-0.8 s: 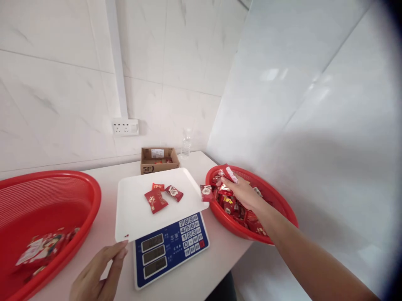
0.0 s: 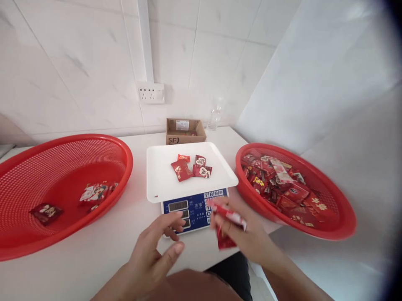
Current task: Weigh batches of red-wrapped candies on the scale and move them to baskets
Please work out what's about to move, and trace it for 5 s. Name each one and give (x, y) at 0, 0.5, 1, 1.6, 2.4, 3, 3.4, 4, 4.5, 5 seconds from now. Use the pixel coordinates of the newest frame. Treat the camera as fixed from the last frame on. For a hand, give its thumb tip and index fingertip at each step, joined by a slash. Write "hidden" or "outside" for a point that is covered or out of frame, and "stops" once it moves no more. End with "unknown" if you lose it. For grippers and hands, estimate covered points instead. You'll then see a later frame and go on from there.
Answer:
white and pink patterned candy: (230, 215) (188, 227) (191, 161) stops
shiny red foil candy: (225, 237) (219, 274) (236, 271) (241, 271) (217, 253) (210, 255) (206, 261) (207, 265) (296, 182) hidden
left hand: (178, 241)/(179, 214) (183, 223)/(189, 218) (188, 161)/(194, 159) (193, 167)/(197, 164) (219, 258)/(220, 275) (214, 253)/(209, 266) (215, 264)/(204, 276) (215, 263)/(206, 284) (193, 251)/(194, 255) (198, 272)/(200, 269)
right hand: (212, 212)/(205, 208) (202, 269)/(193, 258) (220, 256)/(209, 251) (227, 253)/(213, 249) (223, 240)/(215, 242) (206, 248)/(218, 260) (202, 256)/(218, 269) (209, 258)/(220, 276) (295, 187)/(293, 190) unknown

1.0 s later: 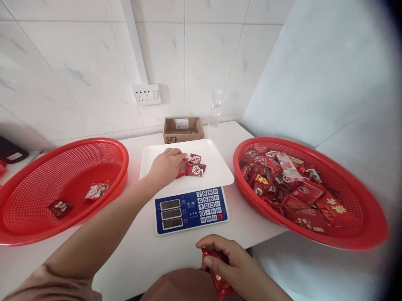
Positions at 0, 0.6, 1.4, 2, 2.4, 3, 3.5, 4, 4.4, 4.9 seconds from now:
shiny red foil candy: (217, 273) (222, 273) (198, 253) (191, 255) (184, 260) (185, 264) (297, 180) hidden hidden hidden
left hand: (179, 160)/(186, 157) (182, 165)/(188, 162) (198, 258)/(201, 275) (191, 253)/(191, 265) (186, 264)/(182, 274) (189, 263)/(184, 282) (174, 249)/(178, 253) (176, 270)/(182, 267) (175, 267)/(181, 264) (180, 265)/(186, 259)
right hand: (201, 256)/(195, 250) (207, 254)/(199, 248) (205, 240)/(198, 241) (186, 247)/(201, 260) (178, 254)/(198, 269) (185, 257)/(200, 276) (294, 186)/(295, 189) unknown

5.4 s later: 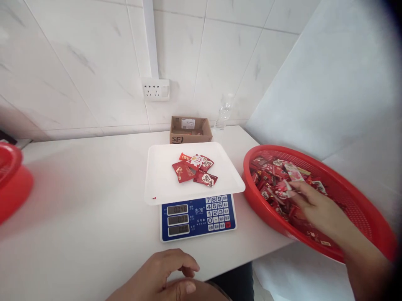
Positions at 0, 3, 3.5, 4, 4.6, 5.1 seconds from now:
bright red candy with large black character: hidden (317, 193) (329, 181) (256, 237) (199, 278) (204, 242)
right hand: (289, 191)/(284, 186) (310, 199)/(309, 192) (323, 182)/(326, 176) (259, 240)/(250, 227) (205, 262)/(217, 285) (217, 238)/(204, 233)

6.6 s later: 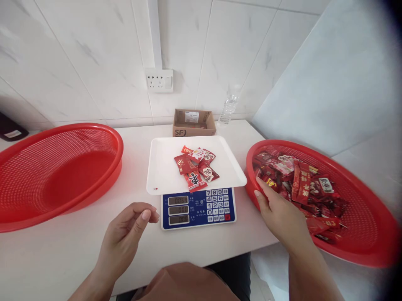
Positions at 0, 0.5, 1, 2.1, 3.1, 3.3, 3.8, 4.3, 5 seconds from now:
dark red square candy with gold print: (185, 163) (186, 162) (172, 157) (217, 230) hidden hidden hidden hidden hidden
bright red candy with large black character: (195, 180) (195, 180) (195, 180) (195, 180) (205, 173) (204, 167) (179, 167) stops
red perforated plastic basket: (55, 173) (55, 173) (55, 173) (55, 173) (55, 173) (55, 173) (55, 173) (47, 175) (61, 179)
left hand: (149, 209)/(153, 215) (179, 178)/(188, 168) (166, 155)/(170, 154) (215, 220)/(216, 224) (212, 182)/(214, 153) (211, 172)/(207, 156) (164, 153)/(161, 134) (97, 196)/(96, 177) (165, 187)/(165, 168)
right hand: (258, 190)/(257, 179) (260, 190)/(256, 179) (260, 191)/(255, 179) (219, 249)/(216, 202) (265, 198)/(261, 183) (264, 198)/(261, 184) stops

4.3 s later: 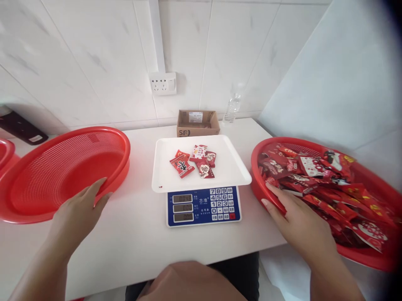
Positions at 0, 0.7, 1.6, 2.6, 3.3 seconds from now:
white and pink patterned candy: (199, 152) (199, 152) (199, 152) (200, 144) (115, 175)
red perforated plastic basket: (65, 173) (76, 177) stops
left hand: (107, 193)/(106, 176) (169, 185)/(169, 167) (162, 159)/(169, 151) (202, 150)/(198, 145) (206, 179)/(209, 154)

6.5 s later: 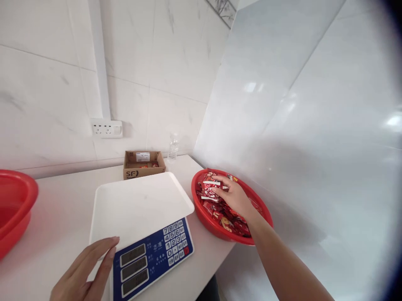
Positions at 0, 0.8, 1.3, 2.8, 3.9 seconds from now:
red candy with white lettering and edge: (210, 192) (128, 211) stops
red candy with black lettering: hidden (148, 203) (144, 205) (139, 263) hidden
small maroon candy with cream print: hidden (158, 186) hidden (154, 210) (154, 210)
right hand: (214, 188)/(210, 177) (160, 193)/(158, 188) (140, 224)/(136, 211) (128, 279)/(126, 250) (240, 193)/(238, 189)

